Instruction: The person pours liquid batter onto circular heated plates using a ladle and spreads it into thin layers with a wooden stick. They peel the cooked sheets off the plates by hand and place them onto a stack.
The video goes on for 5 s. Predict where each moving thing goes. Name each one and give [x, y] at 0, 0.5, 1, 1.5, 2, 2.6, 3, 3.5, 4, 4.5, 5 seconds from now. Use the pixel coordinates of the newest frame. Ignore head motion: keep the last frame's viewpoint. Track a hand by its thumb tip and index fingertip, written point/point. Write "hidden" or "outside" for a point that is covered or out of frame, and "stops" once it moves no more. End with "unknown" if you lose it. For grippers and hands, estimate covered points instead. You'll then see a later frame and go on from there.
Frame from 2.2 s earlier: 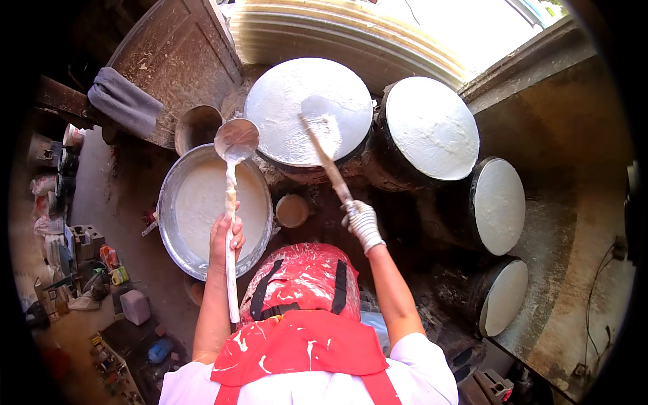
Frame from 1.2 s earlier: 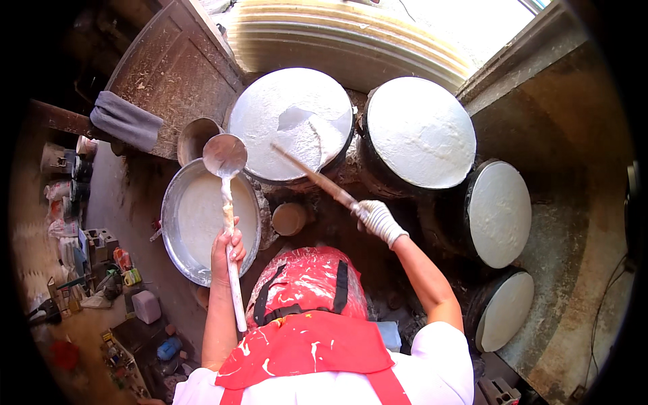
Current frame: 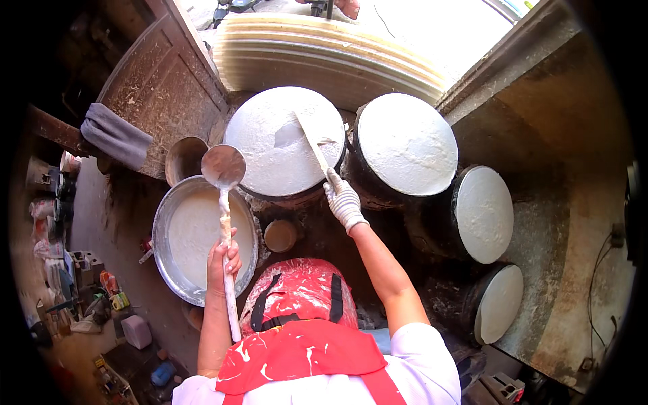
long-handled metal ladle: [225, 215] [225, 214] [224, 213] [233, 175] [246, 179] [188, 155] [201, 222] [248, 190] [319, 162] [286, 155] [286, 182]
flat wooden spreading stick: [317, 152] [337, 145] [328, 166] [303, 156] [297, 198] [305, 184] [267, 169] [378, 176] [455, 173] [427, 128] [345, 87]
left hand: [225, 244]/[234, 231] [223, 243]/[233, 231] [223, 238]/[233, 227] [232, 182]/[239, 180] [247, 182]/[250, 186] [185, 156]/[201, 147] [194, 234]/[209, 227] [236, 205]/[254, 200] [307, 179]/[324, 177] [276, 169]/[292, 171] [279, 196]/[293, 196]
right hand: [334, 189]/[335, 172] [332, 178]/[336, 167] [329, 205]/[333, 193] [333, 181]/[330, 171] [306, 213]/[303, 210] [306, 231]/[308, 217] [295, 203]/[298, 190] [358, 212]/[359, 215] [424, 186]/[426, 195] [418, 135]/[418, 139] [372, 109]/[375, 109]

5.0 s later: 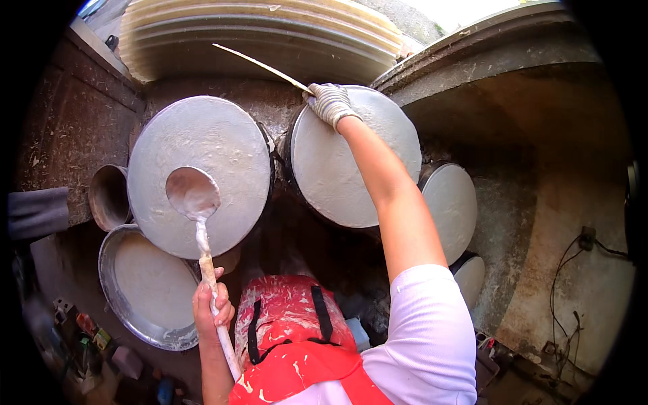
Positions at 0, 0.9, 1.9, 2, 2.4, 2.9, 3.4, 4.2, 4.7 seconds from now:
long-handled metal ladle: [206, 258] [240, 248] [204, 233] [209, 231] [301, 268] [376, 332] [390, 357] [372, 357] [235, 318]
flat wooden spreading stick: [266, 68] [429, 176] [506, 222] [498, 250] [442, 364] [335, 364] [342, 334] [342, 362] [326, 313]
round white cooked sheet: [352, 160] [347, 158] [385, 189] [389, 214] [390, 346] [357, 394] [322, 360] [326, 373] [326, 373]
left hand: [203, 285]/[218, 271] [231, 274]/[250, 261] [196, 255]/[214, 244] [200, 254]/[218, 243] [283, 282]/[296, 274] [368, 338]/[368, 332] [381, 364]/[381, 355] [359, 369]/[358, 359] [231, 330]/[238, 322]
right hand: [306, 96]/[310, 93] [389, 198]/[388, 205] [430, 226]/[426, 230] [428, 253]/[426, 255] [398, 373]/[396, 378] [327, 392]/[334, 394] [306, 349]/[315, 349] [317, 358]/[313, 354] [309, 345]/[312, 334]

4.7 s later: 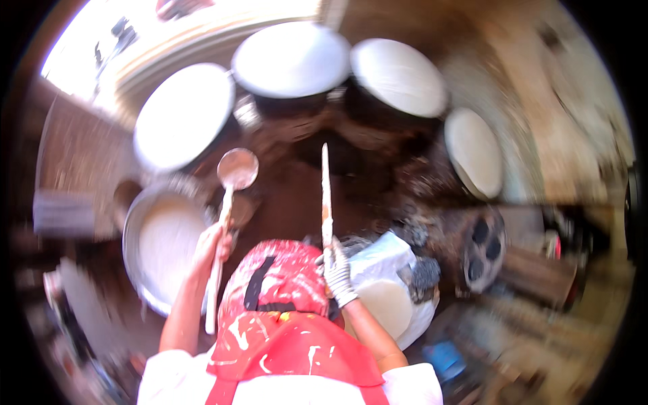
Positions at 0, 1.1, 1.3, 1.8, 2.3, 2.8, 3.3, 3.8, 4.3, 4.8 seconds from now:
long-handled metal ladle: [225, 215] [147, 282] [153, 278] [191, 293] [196, 281] [295, 94] [315, 79] [298, 63] [289, 56] [275, 64]
flat wooden spreading stick: [326, 202] [172, 253] [163, 252] [167, 266] [191, 216] [341, 106] [334, 107] [332, 102] [317, 83] [310, 75]
left hand: [222, 227]/[232, 225] [151, 292]/[159, 276] [156, 289]/[163, 275] [189, 295]/[197, 291] [195, 285]/[203, 279] [290, 98]/[300, 100] [318, 82]/[317, 85] [302, 67]/[303, 56] [289, 62]/[288, 52] [275, 71]/[272, 64]
right hand: [325, 250]/[326, 239] [246, 268]/[222, 255] [237, 274]/[212, 259] [227, 279]/[209, 265] [243, 259]/[232, 240] [356, 161]/[360, 146] [333, 146]/[340, 132] [309, 143]/[321, 137] [294, 106]/[307, 103] [295, 101]/[305, 97]

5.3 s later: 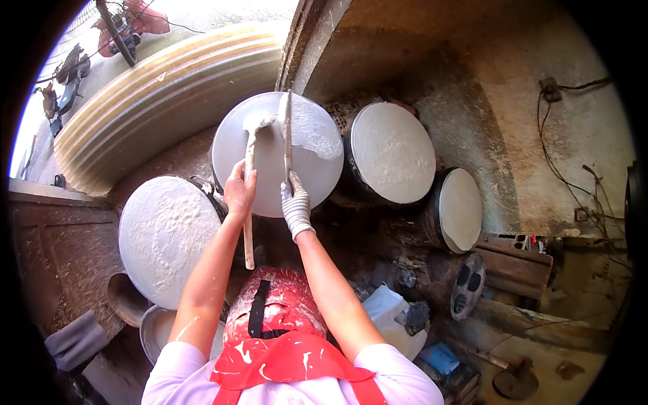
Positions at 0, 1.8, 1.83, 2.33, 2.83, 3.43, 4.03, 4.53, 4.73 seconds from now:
long-handled metal ladle: [250, 162] [234, 209] [233, 210] [228, 226] [225, 234] [237, 255] [269, 248] [228, 286] [226, 286]
flat wooden spreading stick: [288, 144] [274, 151] [271, 156] [271, 173] [273, 176] [294, 186] [311, 211] [249, 220] [284, 225]
left hand: [253, 172]/[246, 162] [237, 209]/[238, 207] [236, 211]/[238, 209] [229, 228]/[233, 228] [226, 236]/[228, 234] [241, 257]/[241, 253] [272, 255]/[273, 246] [229, 298]/[234, 280] [227, 297]/[233, 280]
right hand: [288, 186]/[295, 176] [309, 174]/[303, 168] [310, 178]/[304, 172] [317, 183]/[310, 177] [324, 177]/[317, 172] [339, 188]/[333, 182] [338, 238]/[338, 224] [256, 243]/[250, 243] [294, 254]/[286, 252]

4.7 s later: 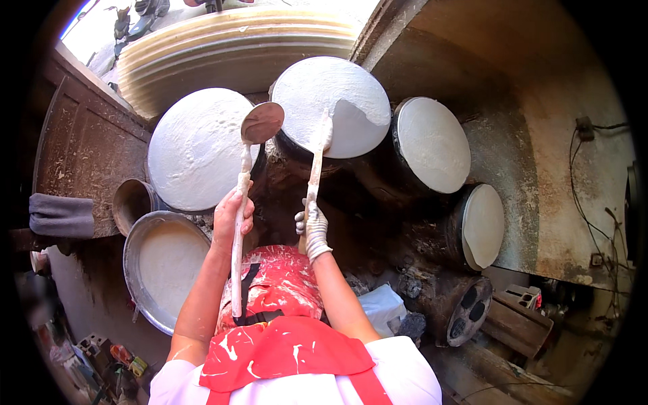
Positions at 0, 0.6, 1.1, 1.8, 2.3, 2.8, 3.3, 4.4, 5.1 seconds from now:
long-handled metal ladle: [243, 184] [261, 184] [282, 192] [298, 190] [302, 193] [272, 191] [268, 186] [287, 174] [307, 155]
flat wooden spreading stick: [316, 172] [337, 178] [364, 166] [381, 163] [360, 174] [373, 121] [379, 146] [363, 130] [342, 166]
left hand: [239, 193]/[251, 184] [256, 193]/[267, 186] [277, 199]/[289, 194] [293, 198]/[304, 191] [296, 201]/[306, 195] [266, 199]/[281, 192] [261, 195]/[277, 189] [281, 180]/[294, 176] [310, 148]/[314, 153]
right hand: [315, 202]/[307, 201] [344, 210]/[332, 217] [366, 200]/[354, 210] [392, 186]/[386, 199] [385, 201]/[380, 213] [387, 157]/[390, 150] [366, 174]/[376, 163] [361, 166]/[365, 153] [352, 193]/[344, 186]

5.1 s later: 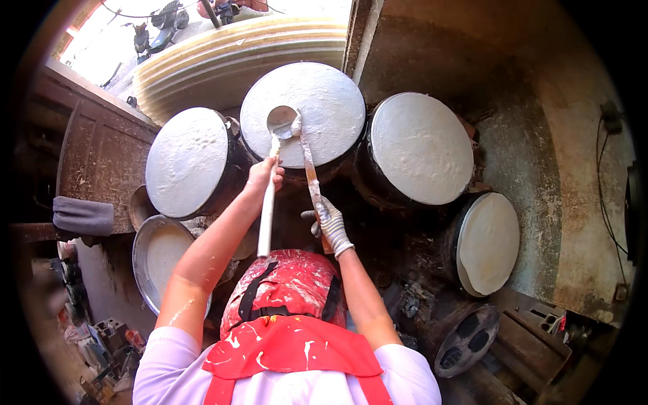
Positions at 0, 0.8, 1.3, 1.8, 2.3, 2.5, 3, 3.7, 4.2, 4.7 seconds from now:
long-handled metal ladle: [272, 164] [174, 267] [180, 344] [186, 356] [184, 355] [182, 352] [184, 342] [227, 287] [258, 247] [313, 218]
flat wooden spreading stick: [311, 174] [211, 157] [136, 320] [143, 339] [144, 337] [144, 332] [189, 285] [322, 168] [294, 198] [303, 225]
left hand: [274, 158]/[280, 161] [169, 270]/[179, 257] [180, 348]/[179, 338] [188, 360]/[186, 350] [186, 359]/[184, 350] [183, 355]/[182, 347] [179, 345]/[186, 333] [217, 296]/[232, 292] [244, 251]/[265, 254] [301, 227]/[316, 227]
right hand: [320, 202]/[316, 195] [228, 192]/[232, 177] [152, 326]/[155, 324] [157, 344]/[161, 342] [160, 343]/[164, 342] [160, 339]/[166, 339] [170, 324]/[174, 315] [332, 214]/[339, 194] [293, 265]/[319, 241] [384, 240]/[400, 226]

